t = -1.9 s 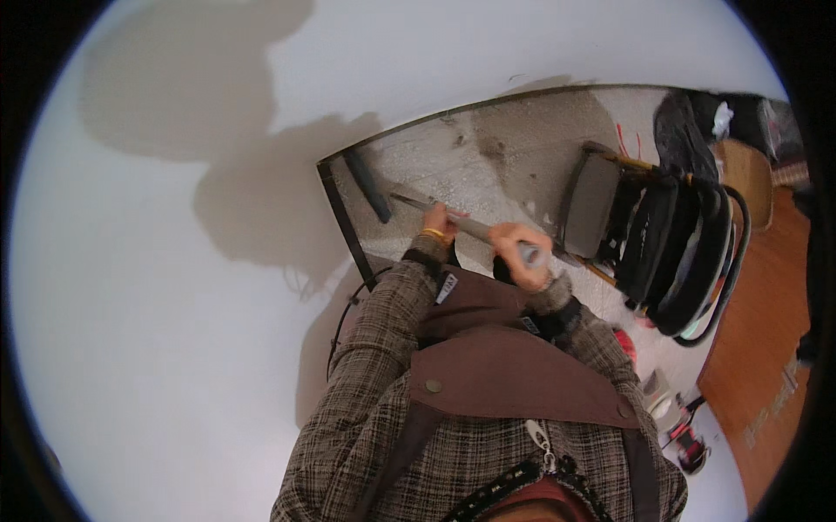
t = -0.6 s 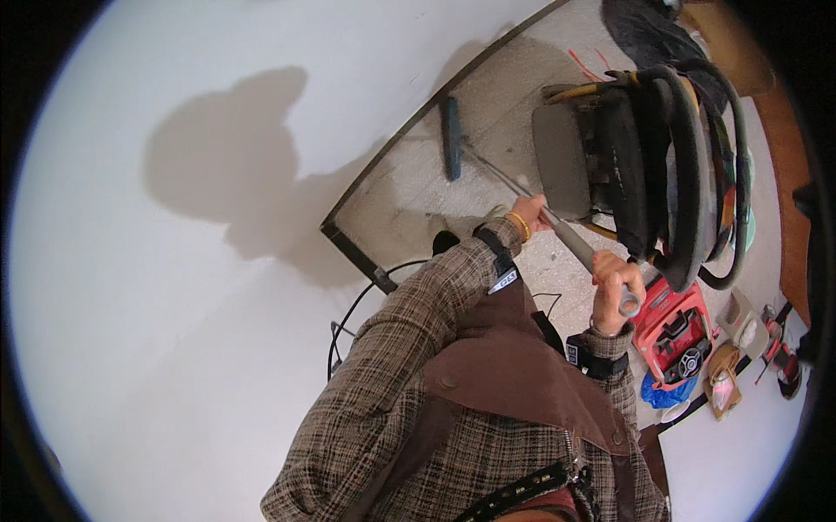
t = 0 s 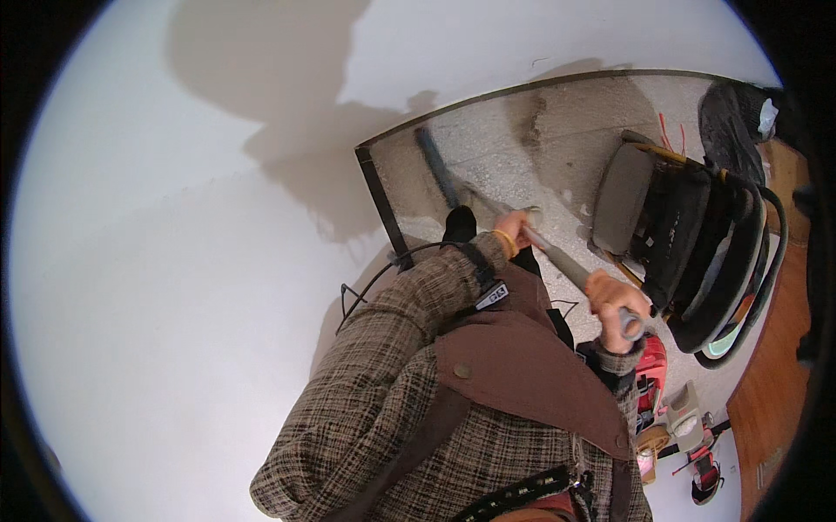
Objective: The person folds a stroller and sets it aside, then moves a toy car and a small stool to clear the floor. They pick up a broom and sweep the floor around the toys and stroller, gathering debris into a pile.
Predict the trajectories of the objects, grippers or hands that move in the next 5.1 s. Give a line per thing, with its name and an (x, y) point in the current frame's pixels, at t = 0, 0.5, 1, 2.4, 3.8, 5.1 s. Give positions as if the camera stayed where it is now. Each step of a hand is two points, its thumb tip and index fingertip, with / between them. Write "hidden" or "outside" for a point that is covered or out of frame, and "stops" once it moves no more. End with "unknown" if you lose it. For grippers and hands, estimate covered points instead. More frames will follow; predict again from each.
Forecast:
blue broom with metal handle: (503, 211) (499, 192) (514, 209) (552, 199) (594, 213) (580, 179)
left hand: (526, 215)/(525, 223) (532, 207)/(533, 212) (535, 218)/(539, 223) (552, 211)/(550, 224) (567, 217)/(569, 230) (564, 183)/(559, 185)
right hand: (607, 307)/(609, 315) (581, 331)/(583, 334) (643, 404)/(632, 407) (661, 420)/(640, 425) (661, 363)/(647, 371) (560, 244)/(554, 258)

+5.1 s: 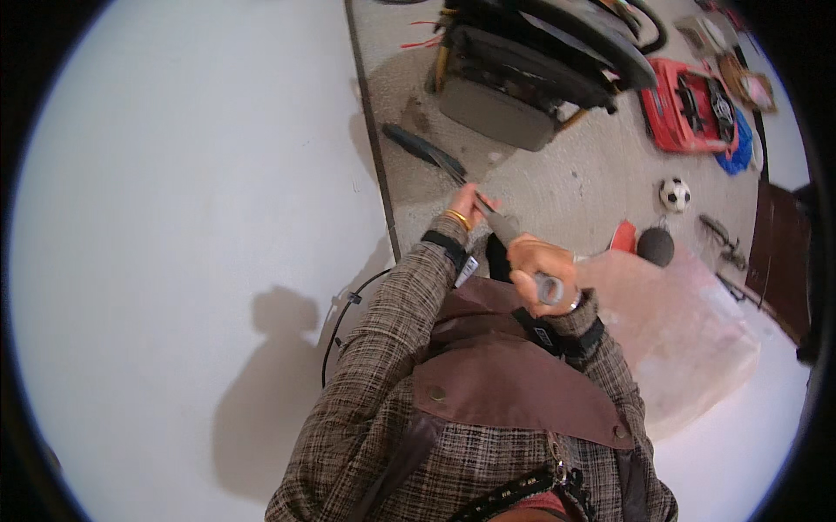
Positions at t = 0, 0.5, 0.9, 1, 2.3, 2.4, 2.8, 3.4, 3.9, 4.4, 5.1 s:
blue broom with metal handle: (470, 193) (529, 284) (565, 370) (573, 361) (628, 263) (632, 247) (680, 263) (592, 277) (569, 256) (552, 266) (558, 302)
left hand: (477, 185)/(478, 192) (520, 272)/(522, 284) (553, 349)/(546, 358) (553, 345)/(546, 352) (598, 256)/(594, 261) (598, 247)/(594, 252) (641, 255)/(637, 264) (568, 268)/(562, 280) (551, 254)/(543, 266) (536, 251)/(537, 260) (541, 268)/(540, 282)
right hand: (518, 272)/(530, 277) (592, 399)/(591, 407) (569, 466)/(570, 472) (566, 451)/(567, 459) (654, 331)/(657, 344) (671, 335)/(671, 348) (701, 417)/(700, 418) (632, 416)/(619, 421) (601, 395)/(593, 404) (668, 480)/(656, 481) outside

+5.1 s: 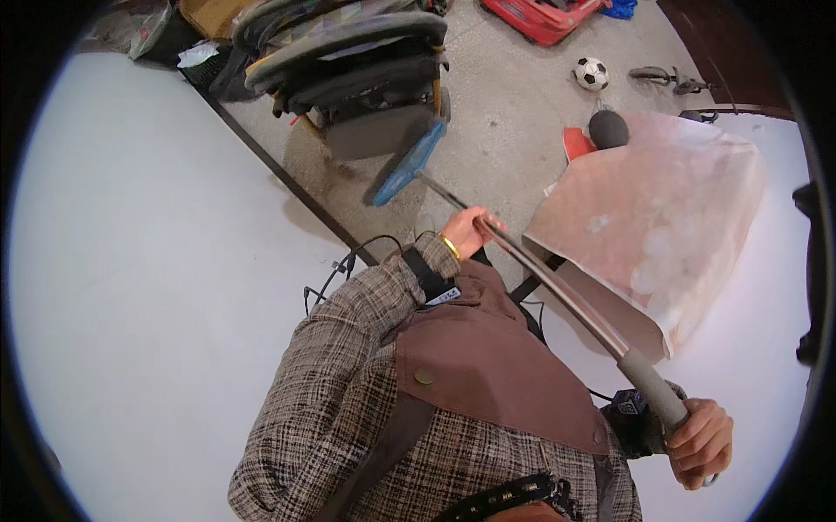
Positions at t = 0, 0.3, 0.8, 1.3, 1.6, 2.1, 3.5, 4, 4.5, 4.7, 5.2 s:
blue broom with metal handle: (486, 224) (496, 237) (471, 231) (432, 227) (499, 221) (488, 216) (570, 249) (545, 223) (566, 226) (547, 223) (518, 238)
left hand: (490, 213)/(494, 224) (496, 223)/(502, 234) (466, 216)/(468, 226) (425, 209)/(427, 219) (503, 205)/(507, 215) (488, 202)/(492, 211) (606, 257)/(619, 270) (540, 210)/(556, 219) (576, 217)/(587, 228) (550, 216)/(566, 227) (509, 223)/(526, 232)
right hand: (695, 481)/(696, 465) (702, 499)/(705, 480) (755, 423)/(747, 419) (719, 330)/(707, 337) (764, 416)/(750, 418) (765, 385)/(750, 390) unknown

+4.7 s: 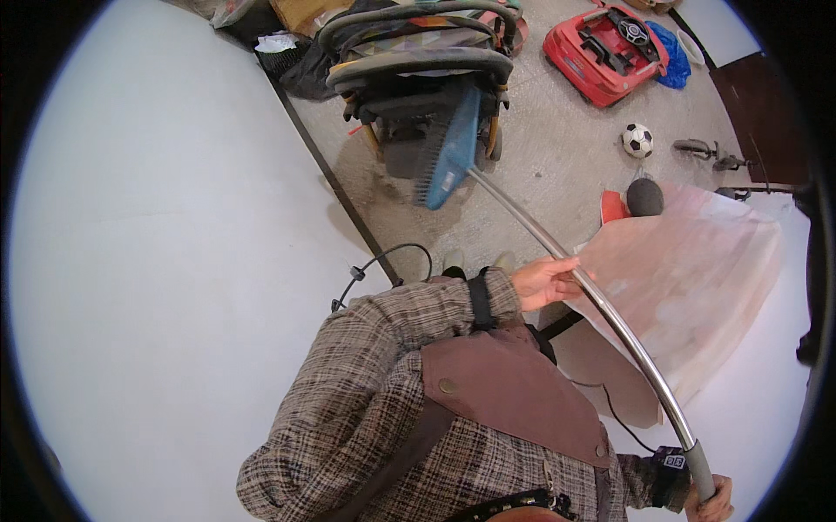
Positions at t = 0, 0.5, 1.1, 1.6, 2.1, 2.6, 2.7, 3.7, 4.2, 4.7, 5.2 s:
blue broom with metal handle: (570, 264) (542, 273) (513, 252) (489, 247) (483, 242) (393, 215) (385, 213) (419, 212) (385, 165) (329, 115) (345, 138)
left hand: (573, 259)/(587, 272) (536, 260)/(550, 271) (505, 240)/(515, 248) (489, 238)/(499, 243) (501, 244)/(503, 251) (408, 217)/(411, 234) (400, 213)/(404, 229) (434, 215)/(440, 215) (401, 186)/(411, 181) (364, 129)/(371, 127) (388, 152)/(392, 152)
right hand: outside/(711, 520) (736, 465)/(725, 468) (735, 377)/(719, 386) (710, 331)/(696, 345) (512, 307)/(530, 302) (372, 282)/(392, 277) (371, 281)/(391, 276) (457, 142)/(456, 137) (369, 108)/(367, 111) (350, 50)/(349, 48) outside

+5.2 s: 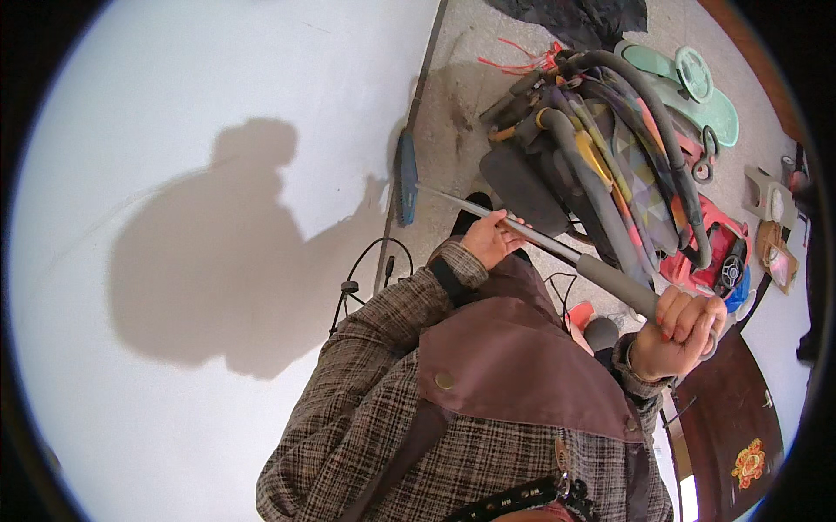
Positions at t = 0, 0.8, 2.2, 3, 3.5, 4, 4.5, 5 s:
blue broom with metal handle: (494, 217) (487, 113) (490, 144) (395, 192) (399, 195) (405, 197) (475, 239) (496, 240)
folded gray stroller with patterned canopy: (601, 170) (601, 170) (601, 170) (607, 161) (614, 161) (623, 179) stops
left hand: (503, 210)/(507, 216) (484, 117)/(483, 126) (496, 151)/(497, 160) (372, 186)/(372, 198) (375, 194)/(371, 206) (393, 194)/(388, 205) (455, 204)/(460, 216) (483, 215)/(488, 223)
right hand: (714, 318)/(708, 304) (681, 235)/(677, 230) (607, 283)/(632, 234) (635, 253)/(648, 247) (660, 255)/(671, 245) (658, 274)/(677, 259) (501, 359)/(491, 334) (552, 304)/(546, 310)

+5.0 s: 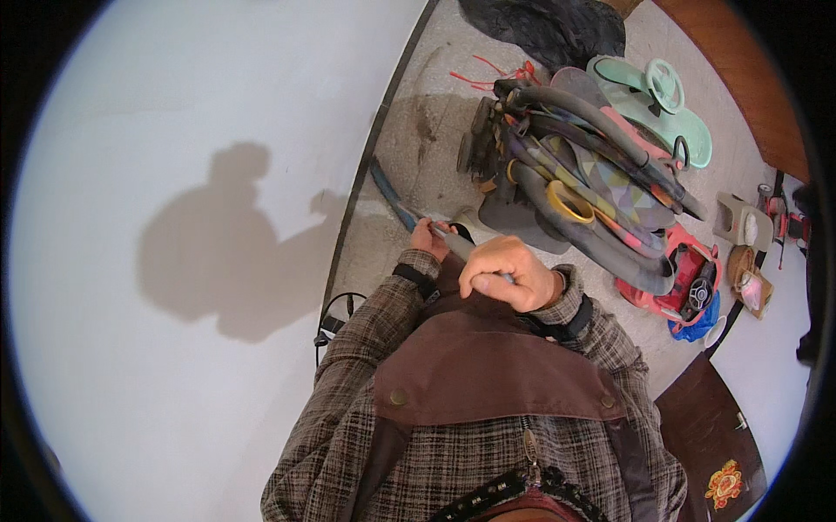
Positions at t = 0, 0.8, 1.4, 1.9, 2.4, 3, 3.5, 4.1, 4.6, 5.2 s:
blue broom with metal handle: (434, 230) (462, 119) (468, 74) (493, 57) (476, 88) (477, 80) (486, 75) (474, 177) (473, 213) (427, 278)
left hand: (431, 215)/(435, 222) (472, 137)/(474, 146) (482, 106)/(484, 116) (504, 83)/(509, 94) (477, 117)/(478, 127) (481, 110)/(483, 122) (482, 103)/(479, 117) (464, 167)/(463, 177) (473, 196)/(468, 206) (437, 249)/(435, 261)
right hand: (479, 280)/(473, 289) (565, 139)/(545, 160) (600, 75)/(573, 97) (649, 125)/(614, 133) (620, 102)/(587, 111) (640, 128)/(605, 129) (639, 179)/(598, 176) (563, 301)/(539, 299) (513, 316)/(498, 317) (473, 376)/(456, 371)

